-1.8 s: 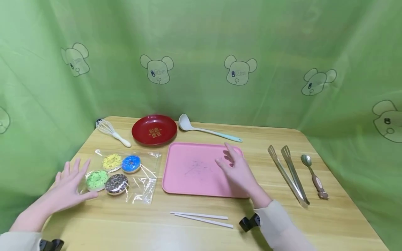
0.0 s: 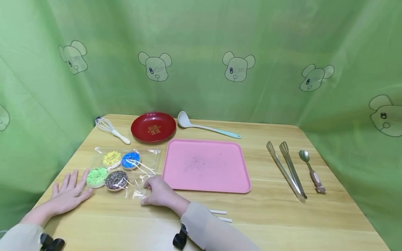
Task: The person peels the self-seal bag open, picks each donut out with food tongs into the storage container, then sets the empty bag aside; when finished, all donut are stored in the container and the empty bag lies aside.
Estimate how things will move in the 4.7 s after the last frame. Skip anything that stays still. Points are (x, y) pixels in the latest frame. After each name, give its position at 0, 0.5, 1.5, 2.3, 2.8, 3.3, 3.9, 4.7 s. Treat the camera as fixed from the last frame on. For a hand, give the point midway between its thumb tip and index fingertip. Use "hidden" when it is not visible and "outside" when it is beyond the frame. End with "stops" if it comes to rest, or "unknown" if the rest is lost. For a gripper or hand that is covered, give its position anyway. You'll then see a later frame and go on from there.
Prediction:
right hand: (154, 194) (159, 194) (169, 190) (159, 186) (159, 187) (165, 181) (170, 181) (162, 171)

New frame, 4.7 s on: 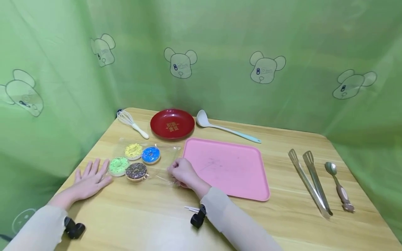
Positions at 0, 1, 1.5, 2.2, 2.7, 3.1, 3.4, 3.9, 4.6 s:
left hand: (121, 166) (124, 162) (122, 164) (117, 165) (118, 166) (118, 166) (118, 166) (118, 166) (131, 159)
right hand: (179, 169) (185, 171) (183, 168) (184, 164) (180, 158) (185, 157) (188, 159) (193, 158) (241, 161)

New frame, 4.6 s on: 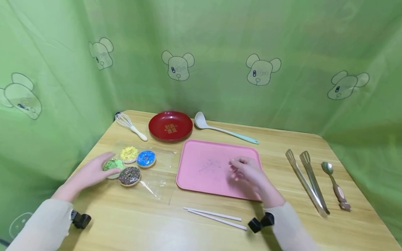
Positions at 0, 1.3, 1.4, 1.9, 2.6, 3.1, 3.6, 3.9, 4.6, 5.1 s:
metal food tongs: (309, 182) (309, 182) (309, 182) (309, 182) (308, 180) (301, 169) (275, 161) (259, 158) (210, 166) (190, 170)
left hand: (129, 161) (135, 163) (135, 162) (132, 155) (128, 154) stops
right hand: (239, 162) (329, 183) (329, 183) (324, 179) (318, 180) (313, 175) (288, 169) (274, 167) (228, 173) (209, 174)

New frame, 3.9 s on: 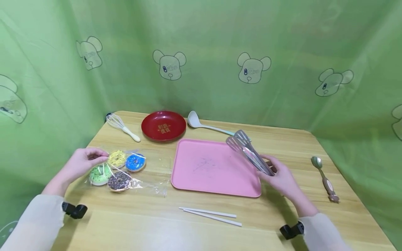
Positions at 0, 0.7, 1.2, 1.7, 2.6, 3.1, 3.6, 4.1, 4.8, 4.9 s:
metal food tongs: (252, 155) (204, 165) (185, 170) (170, 167) (160, 164) (160, 164) (159, 165) (165, 167) (165, 162) (162, 162)
right hand: (267, 163) (222, 170) (203, 172) (190, 168) (182, 166) (182, 166) (182, 167) (189, 168) (186, 165) (185, 164)

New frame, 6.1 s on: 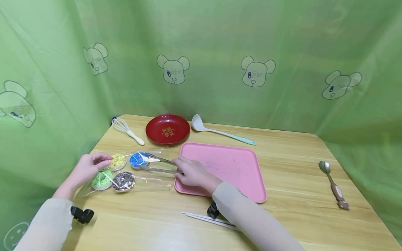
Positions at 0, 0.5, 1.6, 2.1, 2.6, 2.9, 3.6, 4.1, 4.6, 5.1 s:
metal food tongs: (160, 165) (174, 167) (237, 173) (259, 175) (261, 177) (267, 178) (250, 172) (224, 169) (196, 168) (184, 167)
blue frosted donut: (139, 160) (151, 162) (211, 158) (234, 158) stops
right hand: (184, 167) (197, 170) (257, 179) (277, 181) (278, 183) (286, 185) (269, 178) (245, 172) (217, 171) (205, 169)

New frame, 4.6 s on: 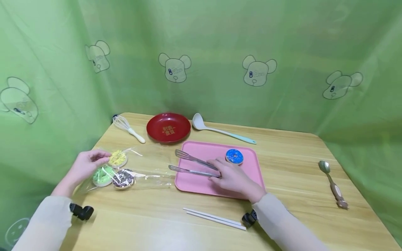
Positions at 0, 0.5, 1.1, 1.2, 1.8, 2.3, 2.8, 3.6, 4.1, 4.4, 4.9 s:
clear plastic self-seal bag: (133, 169) (133, 169) (134, 170) (134, 171) (133, 174) (132, 175) (131, 178) (130, 181) (129, 182) (129, 182) (132, 177)
metal food tongs: (197, 166) (185, 165) (163, 170) (162, 170) (157, 174) (155, 176) (152, 183) (145, 184) (144, 184) (144, 185) (155, 182)
chocolate sprinkled donut: (124, 179) (124, 179) (124, 179) (124, 179) (124, 179) (124, 179) (116, 186) (113, 187) (113, 187) (113, 187) (126, 184)
right hand: (217, 169) (205, 168) (186, 174) (185, 176) (181, 182) (176, 177) (175, 180) (168, 182) (168, 182) (169, 183) (179, 181)

